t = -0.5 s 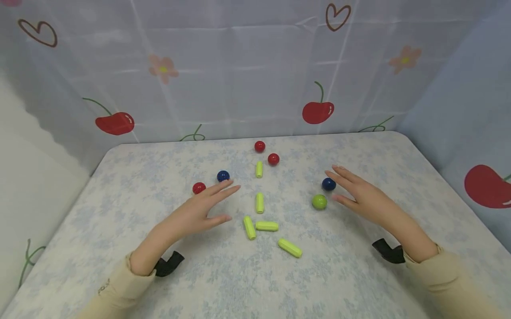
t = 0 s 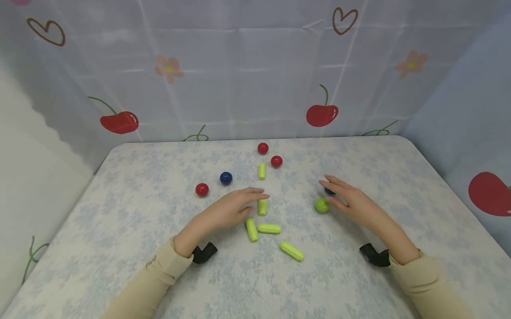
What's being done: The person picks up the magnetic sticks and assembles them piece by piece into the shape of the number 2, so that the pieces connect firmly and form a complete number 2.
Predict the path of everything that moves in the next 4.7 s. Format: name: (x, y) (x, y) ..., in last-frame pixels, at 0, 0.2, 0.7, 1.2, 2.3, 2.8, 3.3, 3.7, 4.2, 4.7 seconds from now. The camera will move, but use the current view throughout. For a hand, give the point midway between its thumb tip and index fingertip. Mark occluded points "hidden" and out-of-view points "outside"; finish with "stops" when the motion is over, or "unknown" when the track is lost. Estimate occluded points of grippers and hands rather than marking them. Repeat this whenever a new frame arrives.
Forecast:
green magnetic ball: (322, 206) (322, 206) (317, 207) (297, 208) (292, 211) (293, 210) (293, 210) (293, 209) (292, 207) (287, 200)
lime magnetic stick: (262, 206) (262, 206) (259, 207) (266, 205) (274, 208) (275, 209) (275, 208) (276, 207) (274, 205) (270, 200)
blue magnetic ball: (226, 178) (226, 178) (226, 178) (226, 178) (226, 178) (227, 180) (239, 180) (251, 197) (257, 202) (253, 199)
left hand: (263, 204) (260, 204) (260, 208) (267, 208) (241, 177) (234, 181) (245, 182) (256, 199) (260, 202) (259, 198)
right hand: (325, 193) (319, 199) (316, 210) (296, 208) (292, 210) (293, 209) (294, 209) (294, 208) (292, 206) (287, 197)

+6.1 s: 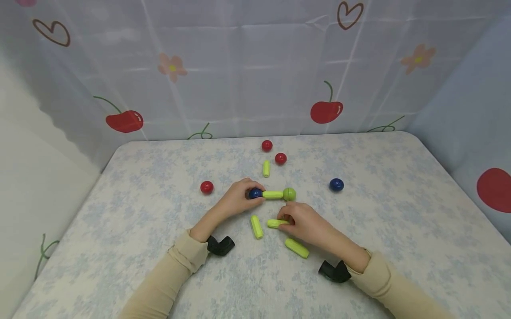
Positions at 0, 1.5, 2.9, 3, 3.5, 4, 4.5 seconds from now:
lime magnetic stick: (278, 223) (292, 209) stops
red magnetic ball: (207, 187) (207, 187) (207, 187) (210, 188) (278, 221) (287, 224) (289, 226)
left hand: (267, 196) (266, 196) (214, 188) (217, 189) (282, 223) (292, 226) (293, 229)
right hand: (280, 225) (296, 201) (290, 192) stops

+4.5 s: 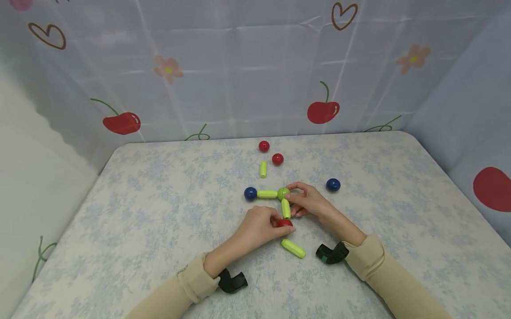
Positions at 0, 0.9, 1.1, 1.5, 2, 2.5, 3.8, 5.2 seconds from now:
lime magnetic stick: hidden (252, 227) (253, 225) (264, 227) (269, 226) (268, 224) stops
red magnetic ball: (278, 159) (278, 159) (278, 159) (278, 159) (278, 159) (278, 159) (279, 161) (248, 220)
left hand: (289, 229) (256, 230) (257, 229) (267, 231) (273, 228) (273, 226) (283, 163) (253, 222)
right hand: (286, 193) (286, 193) (286, 193) (286, 193) (288, 191) (287, 210) unknown

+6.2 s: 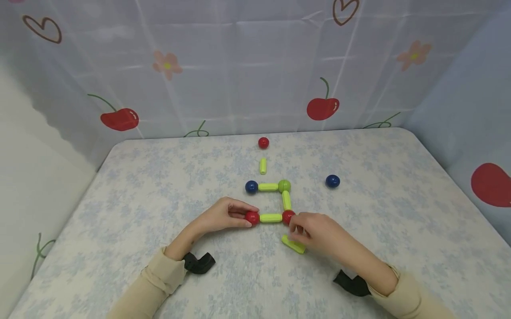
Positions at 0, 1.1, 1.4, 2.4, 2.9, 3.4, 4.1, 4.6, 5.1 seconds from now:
lime magnetic stick: (293, 244) (258, 242) (254, 239) (254, 232) stops
blue magnetic ball: (332, 181) (332, 181) (332, 181) (332, 181) (332, 181) (332, 180) (279, 233) (260, 254) (257, 250)
right hand: (293, 237) (257, 243) (254, 240) (266, 232) (329, 169) (330, 177) (280, 227) (260, 251) (258, 245)

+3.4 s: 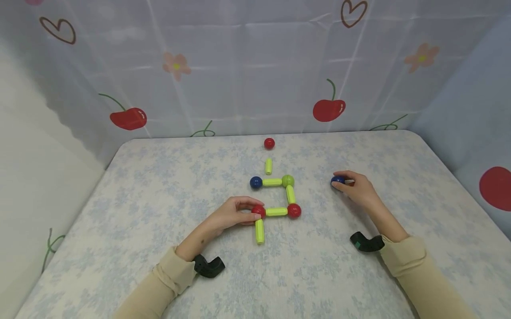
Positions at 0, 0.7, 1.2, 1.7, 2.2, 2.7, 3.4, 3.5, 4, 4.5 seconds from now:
blue magnetic ball: (338, 182) (285, 233) (265, 254) (263, 249) stops
left hand: (264, 212) (264, 211) (264, 211) (264, 211) (259, 216) (265, 230) stops
right hand: (336, 178) (286, 227) (265, 250) (263, 245) (263, 245) (263, 245) (297, 178) (296, 165) (270, 162) (272, 166)

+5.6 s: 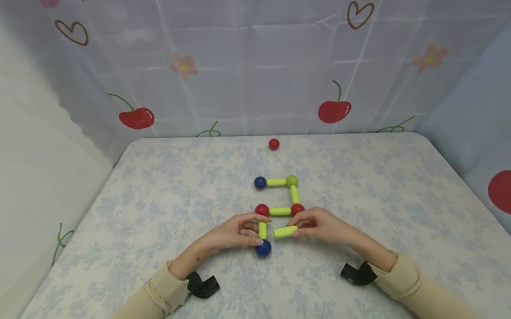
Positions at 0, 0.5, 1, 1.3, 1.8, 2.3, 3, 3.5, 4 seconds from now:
lime magnetic stick: (285, 231) (283, 244) stops
red magnetic ball: (274, 144) (274, 144) (274, 144) (274, 144) (274, 144) (274, 144) (297, 156) (314, 213) (305, 241)
left hand: (268, 232) (269, 231) (269, 235) (268, 243) stops
right hand: (293, 232) (290, 244) (288, 247) (301, 220) (299, 150) (277, 144) (298, 157) (315, 215) (304, 244)

